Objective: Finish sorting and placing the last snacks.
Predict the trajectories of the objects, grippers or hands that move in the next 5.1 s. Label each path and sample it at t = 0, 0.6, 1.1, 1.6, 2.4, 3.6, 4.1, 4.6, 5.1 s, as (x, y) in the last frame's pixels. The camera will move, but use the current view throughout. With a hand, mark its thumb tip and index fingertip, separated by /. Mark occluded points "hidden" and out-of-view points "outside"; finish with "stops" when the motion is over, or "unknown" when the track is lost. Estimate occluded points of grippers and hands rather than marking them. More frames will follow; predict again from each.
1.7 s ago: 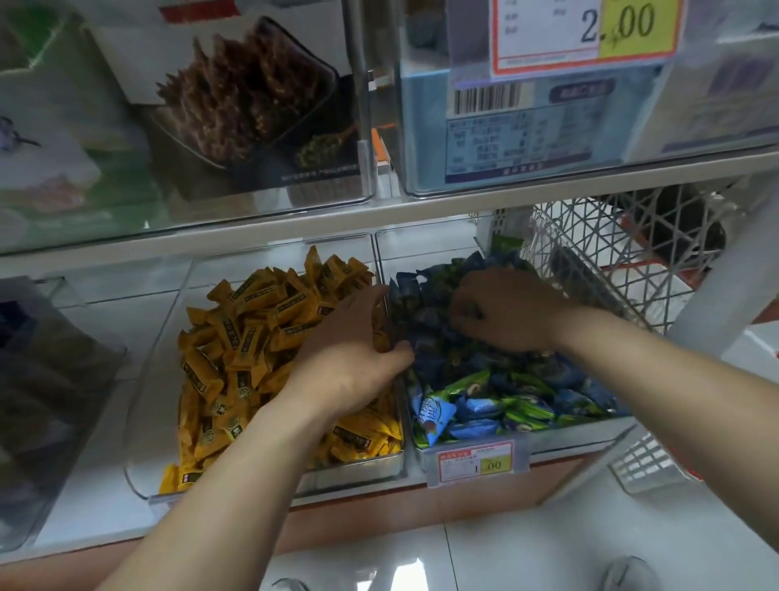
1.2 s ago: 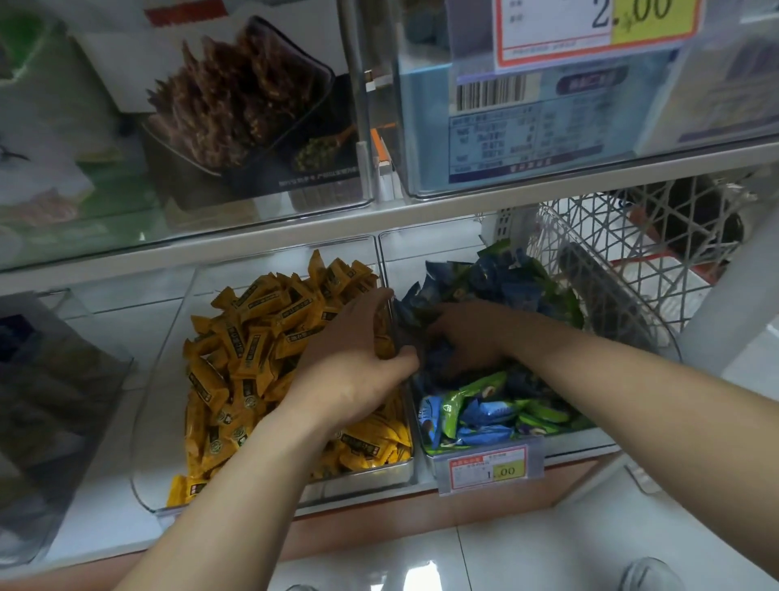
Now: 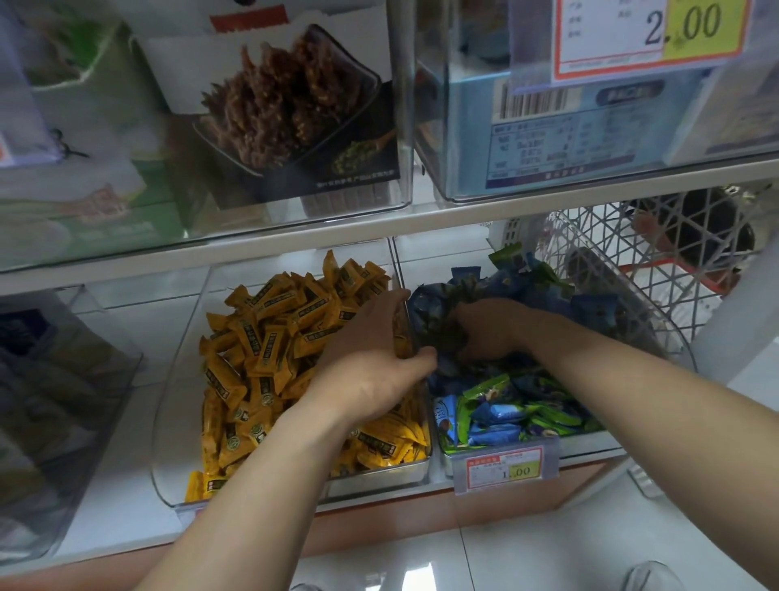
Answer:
yellow wrapped candy: hidden (447, 313) (379, 317) hidden hidden hidden hidden hidden hidden
yellow wrapped candy: hidden hidden hidden hidden hidden hidden hidden (439, 325) (401, 313)
left hand: (438, 346)/(413, 284) (451, 334)/(425, 279) (406, 309)/(392, 278) (446, 349)/(414, 304) (446, 349)/(410, 293) (435, 336)/(413, 297) (433, 336)/(411, 295) (437, 338)/(407, 287) (416, 309)/(408, 287)
right hand: (451, 357)/(455, 343) (461, 294)/(457, 290) (457, 317)/(450, 314) (454, 337)/(450, 328) (449, 327)/(455, 329) (479, 313)/(494, 292) (434, 340)/(443, 340) (436, 321)/(438, 318) (537, 299)/(525, 291)

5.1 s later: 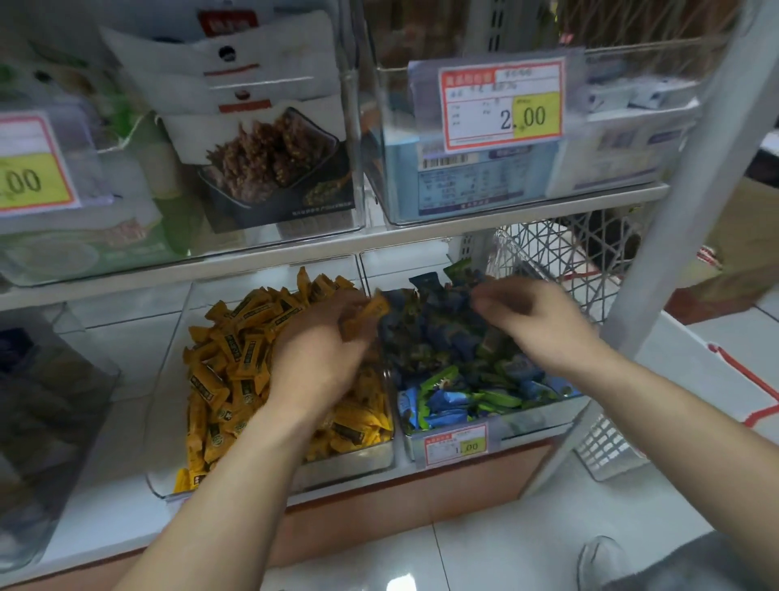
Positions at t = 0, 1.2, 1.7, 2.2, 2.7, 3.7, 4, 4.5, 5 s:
yellow wrapped candy: hidden (577, 378) (570, 375) (665, 339) (649, 371) (619, 386) stops
bunch of blue and green wrapped candies: (463, 353) (482, 351) (484, 334) (484, 334) (484, 334) (472, 336) stops
left hand: (378, 312)/(371, 294) (471, 354)/(455, 351) (563, 377)/(553, 361) (634, 336)/(621, 333) (546, 383)/(534, 367) (535, 366)/(501, 368) (550, 391)/(530, 348) (549, 395)/(548, 371) (548, 392)/(545, 362)
right hand: (476, 301)/(466, 294) (586, 358)/(614, 306) (585, 360)/(611, 323) (642, 335)/(636, 316) (625, 372)/(609, 357) (597, 387)/(584, 379) (598, 392)/(588, 384) stops

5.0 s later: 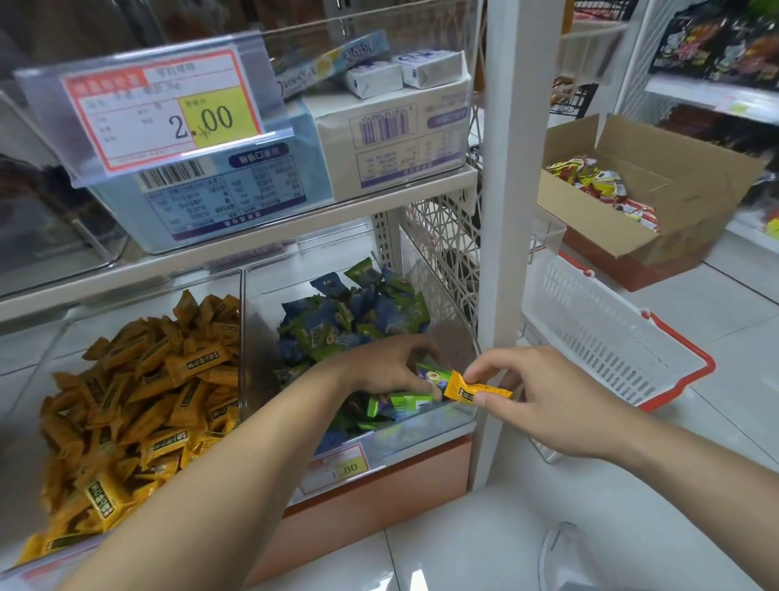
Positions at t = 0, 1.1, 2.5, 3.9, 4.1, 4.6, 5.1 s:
yellow wrapped candy: (476, 391) (404, 370) hidden hidden hidden hidden hidden
yellow wrapped candy: hidden hidden hidden (403, 362) (268, 339) hidden hidden
bunch of blue and green wrapped candies: (358, 344) (355, 363) (355, 363) (355, 363) (355, 363) (340, 354) (343, 361)
left hand: (440, 393)/(445, 360) (352, 346)/(361, 334) (355, 347)/(357, 328) (398, 362)/(404, 346) (272, 345)/(275, 329) (283, 383)/(278, 343) (267, 380)/(268, 334)
right hand: (472, 394)/(463, 386) (410, 374)/(409, 361) (472, 370)/(475, 366) (430, 395)/(427, 371) (388, 366)/(382, 335) (326, 405)/(334, 387) (370, 328)/(372, 317)

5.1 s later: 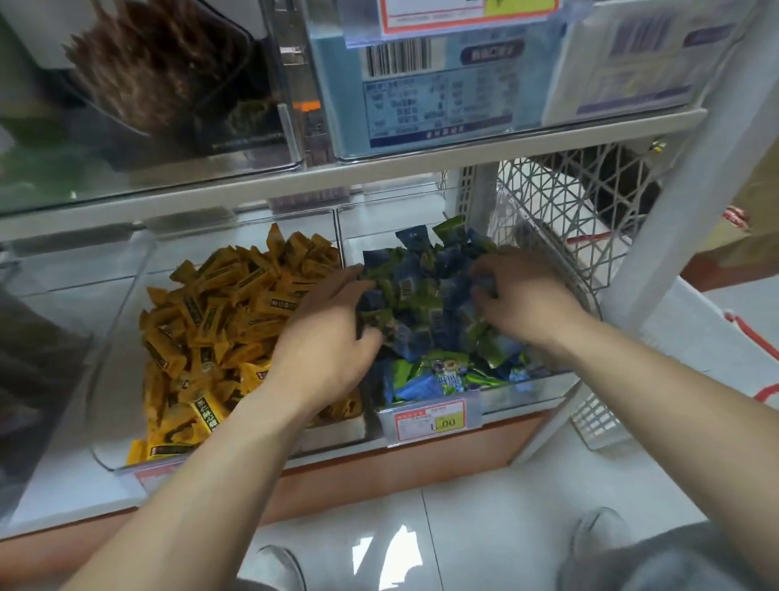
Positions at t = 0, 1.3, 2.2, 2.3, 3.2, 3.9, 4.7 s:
bunch of blue and green wrapped candies: (438, 317) (463, 307) (441, 315) (440, 317) (439, 314) (448, 304) (441, 315)
left hand: (370, 324)/(370, 278) (417, 233)/(447, 258) (386, 313)/(372, 269) (386, 311)/(374, 271) (388, 328)/(368, 277) (381, 328)/(356, 268) (375, 331)/(355, 266)
right hand: (471, 287)/(470, 277) (492, 252)/(471, 263) (468, 284)/(460, 283) (470, 272)/(461, 276) (454, 322)/(446, 326) (388, 393)/(374, 359) (455, 314)/(448, 294)

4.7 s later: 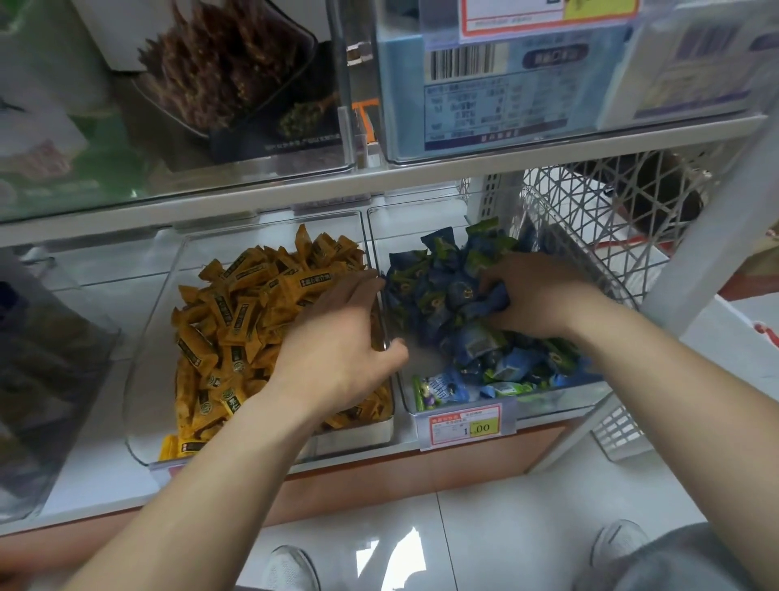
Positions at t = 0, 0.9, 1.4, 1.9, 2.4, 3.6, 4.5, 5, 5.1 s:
yellow wrapped candy: hidden hidden hidden hidden (461, 287) (339, 292) stops
yellow wrapped candy: hidden hidden hidden hidden hidden hidden (477, 329) (455, 282) (458, 289)
yellow wrapped candy: hidden hidden hidden hidden hidden hidden hidden (493, 237) (488, 256)
bunch of blue and green wrapped candies: (469, 319) (472, 328) (468, 338) (472, 339) (484, 339) (491, 334) stops
left hand: (408, 334)/(387, 269) (409, 326)/(388, 286) (405, 320)/(388, 268) (405, 322)/(389, 271) (409, 318)/(392, 272) (472, 340)/(466, 314) (487, 336)/(483, 310) (460, 270)/(452, 246) (454, 263)/(452, 239)
right hand: (483, 318)/(476, 298) (450, 338)/(444, 305) (442, 262)/(450, 253) (449, 287)/(439, 267) (473, 331)/(451, 280) (480, 266)/(481, 268) (466, 271)/(478, 282) (496, 260)/(511, 238) (491, 280)/(506, 259)

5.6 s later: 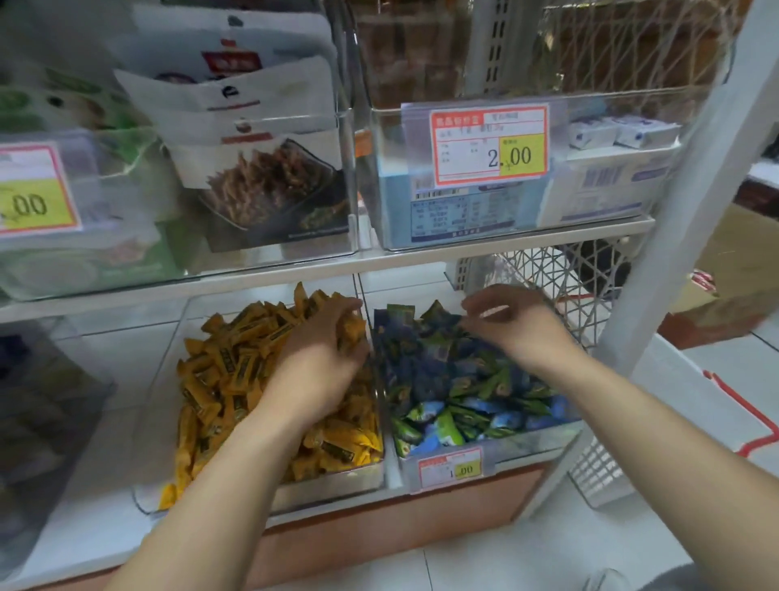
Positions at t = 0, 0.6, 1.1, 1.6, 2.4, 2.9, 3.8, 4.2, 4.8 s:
yellow wrapped candy: hidden hidden (456, 327) (390, 312) hidden hidden hidden hidden hidden
bunch of blue and green wrapped candies: (460, 378) (462, 380) (465, 379) (465, 379) (466, 379) (463, 379) (483, 379) (463, 375) (473, 355)
left hand: (371, 341)/(366, 301) (401, 352)/(394, 319) (433, 380)/(427, 373) (403, 321)/(396, 308) (390, 351)/(385, 318) (393, 350)/(387, 319) (461, 340)/(455, 340) (461, 332)/(408, 331) (435, 290)/(463, 302)
right hand: (462, 318)/(463, 306) (450, 368)/(435, 333) (450, 330)/(443, 322) (444, 297)/(442, 296) (439, 344)/(457, 329) (431, 370)/(447, 328) (474, 322)/(484, 293) (461, 331)/(459, 344) (488, 287)/(481, 308)

